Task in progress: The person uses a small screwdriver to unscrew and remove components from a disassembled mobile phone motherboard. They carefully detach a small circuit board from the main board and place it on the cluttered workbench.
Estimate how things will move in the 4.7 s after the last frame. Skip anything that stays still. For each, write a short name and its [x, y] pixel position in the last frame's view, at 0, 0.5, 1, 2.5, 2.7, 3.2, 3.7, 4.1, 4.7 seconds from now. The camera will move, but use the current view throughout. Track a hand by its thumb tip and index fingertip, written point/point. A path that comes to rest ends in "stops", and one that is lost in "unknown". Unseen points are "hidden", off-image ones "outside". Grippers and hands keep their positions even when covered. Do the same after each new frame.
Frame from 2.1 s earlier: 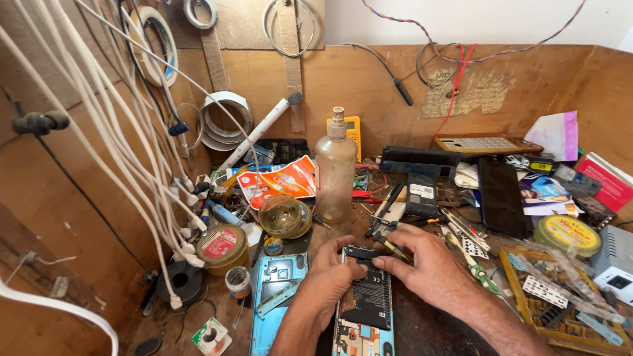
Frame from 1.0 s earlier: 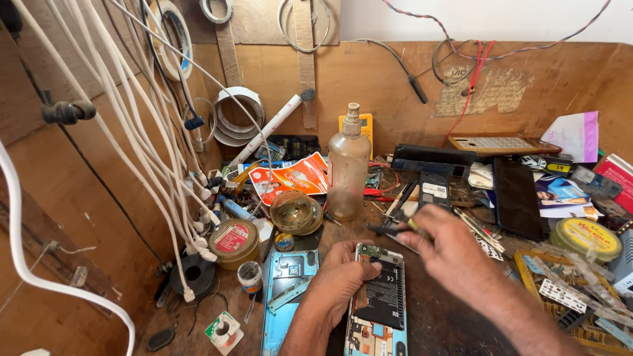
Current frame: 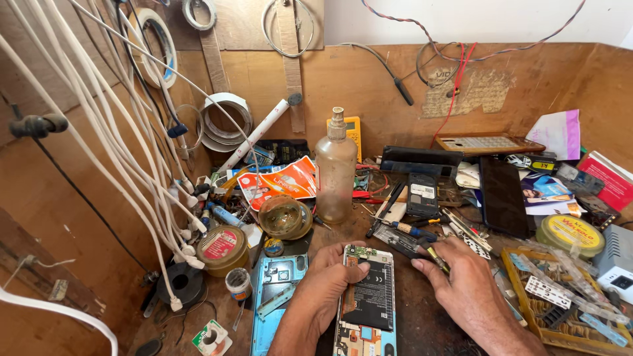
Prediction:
opened blue smartphone with exposed battery: [367, 303] [366, 301] [372, 280] [406, 261] [404, 244] [414, 229] [410, 230] [411, 229] [408, 235]
small yellow-green screwdriver with black cap: [436, 258] [428, 261] [447, 282] [481, 280] [469, 272] [477, 221] [469, 224] [471, 226] [460, 230]
small green circuit board: [358, 252] [356, 250] [344, 229] [352, 260] [356, 258] [392, 272] stops
black plastic phone speaker cover: [407, 252] [406, 263] [414, 267] stops
left hand: [367, 266]/[370, 246] [366, 263]/[372, 244] [357, 241]/[353, 217] [346, 240]/[358, 235] [346, 238]/[355, 233] [373, 263]/[379, 239] [371, 265]/[374, 241] stops
right hand: [413, 264]/[427, 251] [407, 272]/[419, 254] [402, 285]/[409, 291] [460, 230]/[445, 259] [443, 251]/[444, 258] [445, 207]/[446, 209] [441, 207]/[440, 206] [442, 210]/[440, 206] [435, 215]/[439, 220]

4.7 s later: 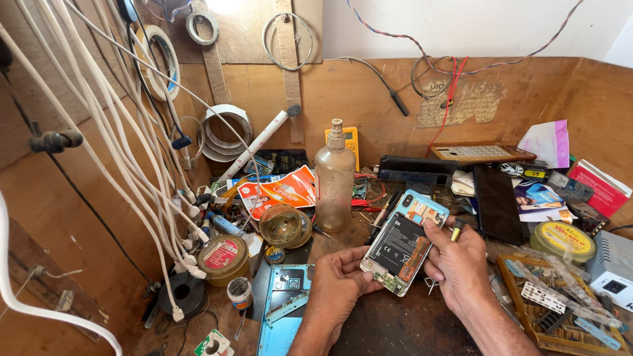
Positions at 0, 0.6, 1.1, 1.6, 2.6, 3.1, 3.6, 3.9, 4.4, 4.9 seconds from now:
opened blue smartphone with exposed battery: [405, 242] [398, 250] [382, 243] stops
small yellow-green screwdriver with black cap: [455, 236] [444, 237] [450, 259] [442, 248] [444, 284] [447, 281] [442, 282] [442, 281] [448, 273] [423, 237]
left hand: [371, 272]/[373, 250] [376, 264]/[381, 257] [363, 258]/[368, 251] stops
right hand: [431, 223]/[435, 227] [420, 224]/[424, 224] [461, 218]/[440, 218] [450, 237]/[435, 245] [433, 280]/[429, 279] [439, 272]/[432, 274] [434, 277]/[427, 280] [435, 275]/[429, 280] [441, 274]/[434, 269] [416, 251]/[412, 257]

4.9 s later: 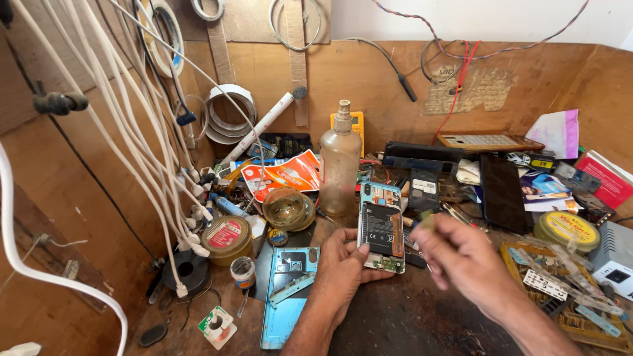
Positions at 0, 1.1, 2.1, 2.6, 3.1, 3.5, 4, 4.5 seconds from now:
small yellow-green screwdriver with black cap: [427, 223] [407, 252] [404, 250] [399, 250] [399, 249] [414, 250] [393, 289] [393, 289]
right hand: [420, 237]/[415, 243] [395, 259]/[395, 254] [391, 265]/[391, 258] [387, 264]/[388, 249] [387, 259]/[393, 251] [398, 257]/[401, 250] [406, 274]/[391, 256] [410, 280]/[393, 259]

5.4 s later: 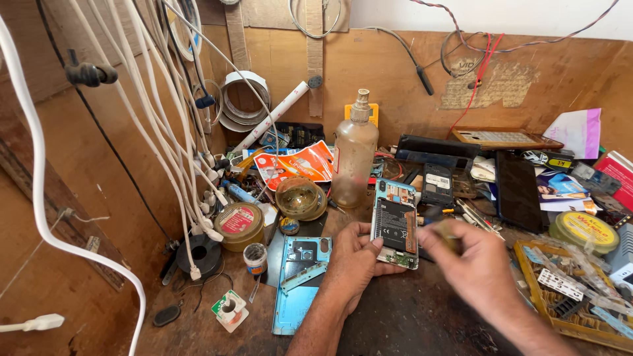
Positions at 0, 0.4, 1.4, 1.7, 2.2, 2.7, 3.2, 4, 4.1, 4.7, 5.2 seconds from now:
opened blue smartphone with exposed battery: [395, 223] [395, 223] [395, 220] [394, 221] [394, 223] [395, 224] [396, 227] [397, 223] [398, 224] [399, 223] [412, 224]
small yellow-green screwdriver with black cap: [448, 238] [419, 242] [404, 234] [402, 234] [425, 220] [424, 262] [488, 255] [470, 246] [466, 242] [470, 246] [471, 247]
small green circuit board: [402, 260] [398, 260] [395, 259] [393, 260] [401, 262] [401, 260] [434, 235] [407, 269] [407, 269] [403, 267] [408, 273]
right hand: [427, 245]/[425, 242] [397, 249]/[397, 252] [389, 243]/[389, 239] [391, 244]/[391, 241] [400, 233]/[405, 232] [416, 271]/[412, 257] [442, 241]/[452, 258] [436, 254]/[439, 259] [434, 250]/[434, 259] [433, 251]/[432, 262] [436, 246]/[429, 261]

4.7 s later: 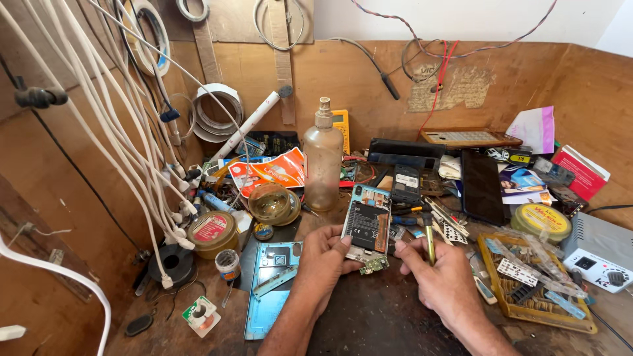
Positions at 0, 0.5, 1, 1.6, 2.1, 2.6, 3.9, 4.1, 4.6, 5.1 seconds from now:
opened blue smartphone with exposed battery: [367, 223] [378, 224] [377, 229] [371, 233] [370, 230] [373, 236] stops
small yellow-green screwdriver with black cap: [430, 241] [427, 242] [423, 235] [420, 226] [418, 232] [421, 236] [425, 239] [420, 238] [402, 253] [402, 250]
small green circuit board: [374, 265] [378, 271] [386, 271] [387, 271] [388, 270] [393, 276] [369, 252] [373, 254] [367, 249] [362, 247]
left hand: [349, 235]/[355, 230] [351, 237]/[357, 232] [355, 249]/[357, 247] [403, 271]/[384, 244] [388, 262]/[381, 246] [385, 280]/[357, 283] [360, 244]/[358, 235] [363, 247]/[359, 239] [355, 241]/[353, 233] [329, 220]/[336, 204]
right hand: [401, 249]/[401, 259] [401, 243]/[397, 258] [395, 243]/[396, 250] [398, 247]/[396, 257] [388, 244]/[390, 255] [395, 245]/[397, 255] [393, 246]/[398, 251] [386, 248]/[392, 250] [378, 259]/[376, 244] [379, 261]/[380, 253]

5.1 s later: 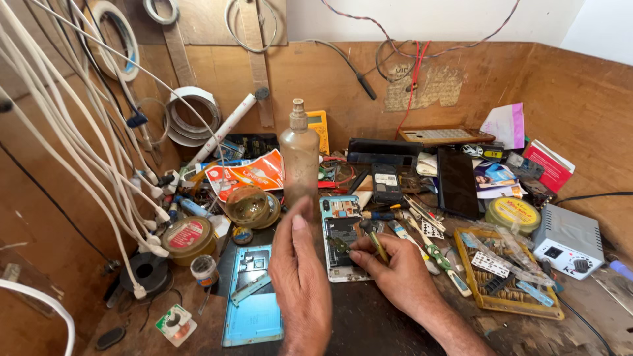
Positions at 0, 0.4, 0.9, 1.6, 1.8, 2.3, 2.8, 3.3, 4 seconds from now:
small yellow-green screwdriver with black cap: [378, 247] [379, 246] [381, 244] [386, 245] [388, 242] [390, 239] stops
left hand: [299, 220]/[309, 204] [557, 240]/[509, 199] [322, 189]/[320, 179] [344, 235]/[341, 229] [342, 235]/[338, 230] [339, 240]/[337, 229] [341, 242]/[339, 232] stops
right hand: [356, 259]/[357, 251] [355, 256]/[360, 249] [356, 254]/[360, 250] [360, 253]/[358, 252] [361, 251]/[361, 248] [363, 247]/[363, 249] stops

